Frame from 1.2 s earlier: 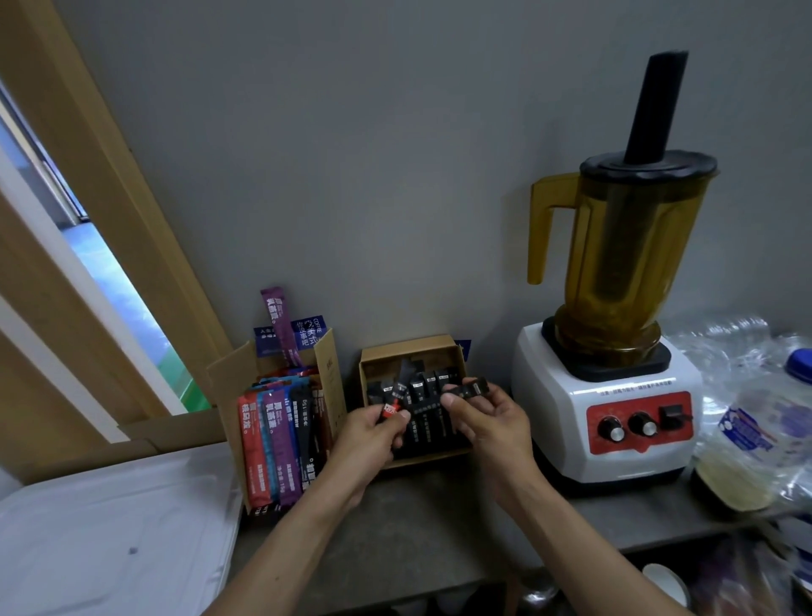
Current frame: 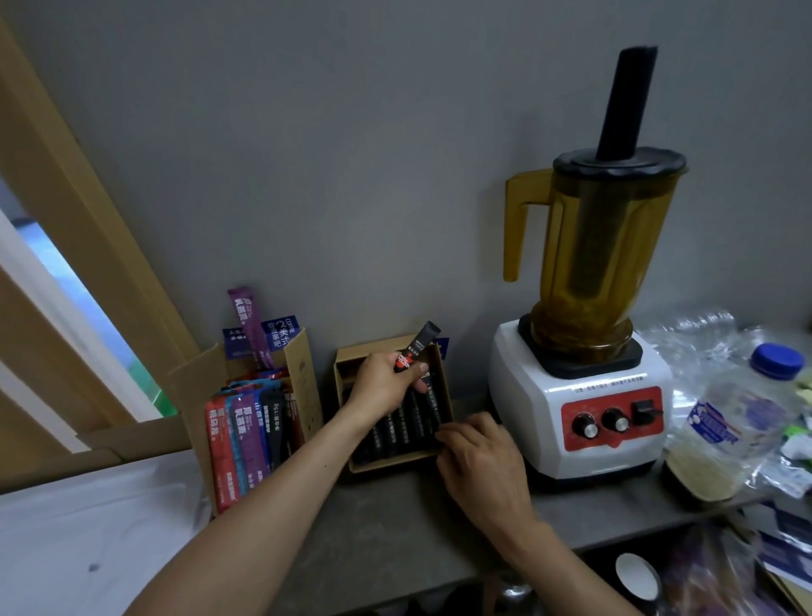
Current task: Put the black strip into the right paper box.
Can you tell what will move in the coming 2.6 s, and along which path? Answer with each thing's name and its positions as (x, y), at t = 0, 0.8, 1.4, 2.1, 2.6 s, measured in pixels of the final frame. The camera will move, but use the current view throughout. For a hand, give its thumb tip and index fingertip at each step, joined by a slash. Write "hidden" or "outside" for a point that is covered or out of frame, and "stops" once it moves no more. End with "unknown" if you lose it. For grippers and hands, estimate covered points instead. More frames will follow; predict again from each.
black strip packet with red mark: (406, 358) (377, 366) (389, 401) (377, 408) hidden
left hand: (424, 362)/(424, 380) (385, 375)/(395, 385) (371, 381)/(380, 384) (367, 377)/(373, 376) (386, 418)/(379, 416)
right hand: (446, 451)/(441, 436) (437, 416)/(431, 395) (417, 421)/(417, 415) (387, 435)/(394, 426) (388, 426)/(398, 419)

